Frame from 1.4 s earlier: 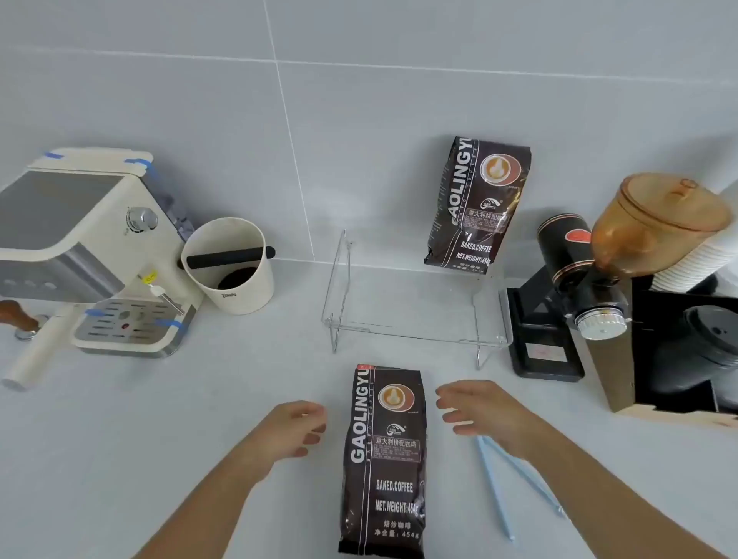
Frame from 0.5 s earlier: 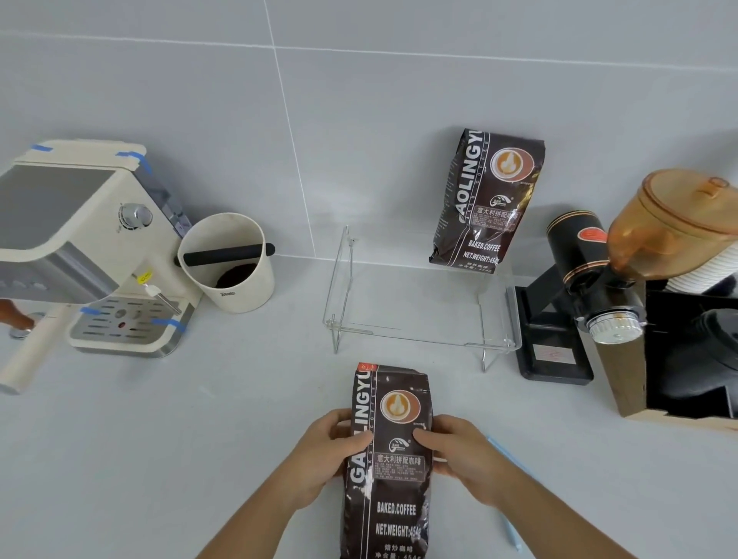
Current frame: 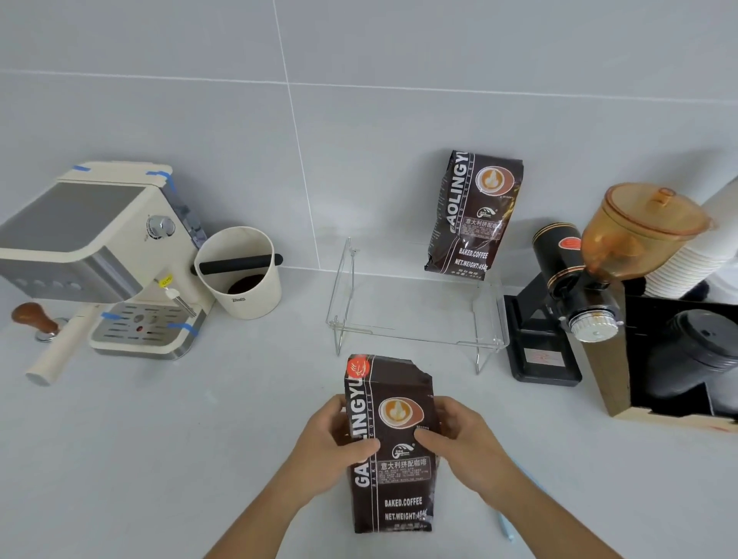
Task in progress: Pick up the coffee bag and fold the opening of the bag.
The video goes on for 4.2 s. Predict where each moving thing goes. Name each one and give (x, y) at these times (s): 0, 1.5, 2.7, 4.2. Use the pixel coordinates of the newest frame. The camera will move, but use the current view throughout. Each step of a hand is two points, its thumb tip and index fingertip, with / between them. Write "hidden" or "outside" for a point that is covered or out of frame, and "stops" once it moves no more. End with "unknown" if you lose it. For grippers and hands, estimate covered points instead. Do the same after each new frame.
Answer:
dark brown coffee bag: (392, 447) (403, 434) (401, 443) (406, 447)
left hand: (378, 447)/(369, 413) (372, 396)/(381, 363) (369, 401)/(379, 391) (375, 408)/(386, 409)
right hand: (416, 433)/(416, 411) (425, 401)/(418, 379) (417, 401)/(415, 408) (437, 410)/(432, 413)

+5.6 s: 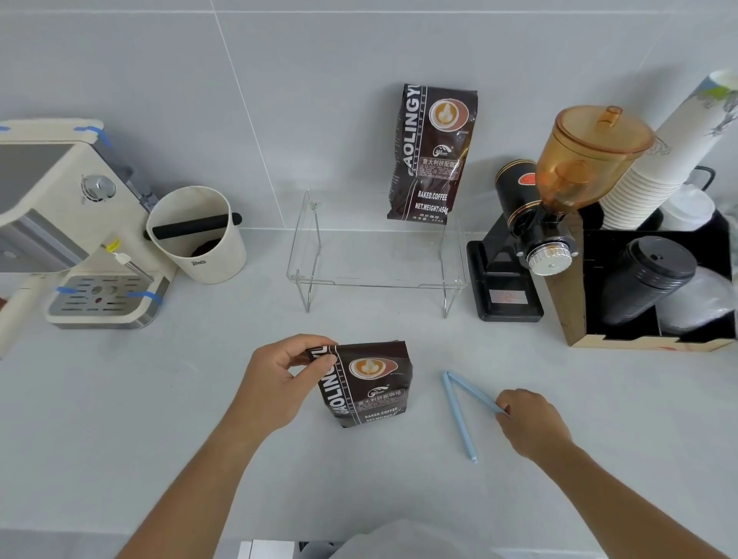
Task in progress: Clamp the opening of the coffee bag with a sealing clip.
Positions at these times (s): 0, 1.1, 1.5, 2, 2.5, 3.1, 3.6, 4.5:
light blue sealing clip: (470, 406) (402, 314) (357, 335) (339, 332) (331, 338) (333, 334) (344, 334) (363, 338)
left hand: (332, 358)/(339, 347) (322, 354)/(335, 352) (322, 350)/(333, 339) (322, 350)/(336, 338) (317, 355)/(321, 319) (318, 350)/(327, 320) (326, 357)/(325, 331) (357, 345)/(361, 333)
right hand: (506, 410)/(504, 418) (445, 320)/(435, 313) (398, 318)/(385, 312) (384, 309)/(372, 305) (378, 314)/(364, 310) (388, 392)/(360, 301) (395, 362)/(369, 304) (407, 347)/(399, 336)

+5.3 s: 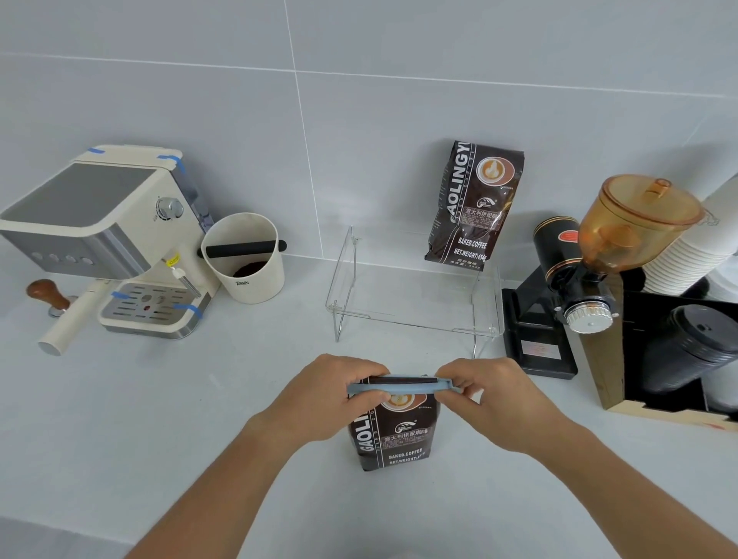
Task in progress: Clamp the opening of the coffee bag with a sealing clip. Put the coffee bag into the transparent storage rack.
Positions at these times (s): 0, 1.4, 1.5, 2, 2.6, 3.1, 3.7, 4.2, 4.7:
dark brown coffee bag: (394, 426) (396, 407) (396, 392) (392, 287) (390, 193) (390, 192) (388, 201) (387, 202) (384, 190)
light blue sealing clip: (404, 386) (403, 370) (404, 348) (404, 222) (405, 126) (403, 140) (396, 146) (395, 144) (392, 132)
left hand: (388, 387)/(391, 378) (364, 433)/(366, 393) (362, 420)/(364, 379) (357, 320)/(357, 282) (361, 211)/(366, 184) (364, 202)/(370, 182) (364, 213)/(367, 191) (364, 213)/(367, 201) (353, 185)/(354, 187)
right hand: (440, 392)/(439, 390) (419, 435)/(417, 395) (420, 423)/(417, 381) (416, 318)/(421, 270) (409, 217)/(409, 188) (401, 209)/(415, 186) (403, 218)/(407, 190) (403, 216)/(404, 193) (409, 188)/(402, 190)

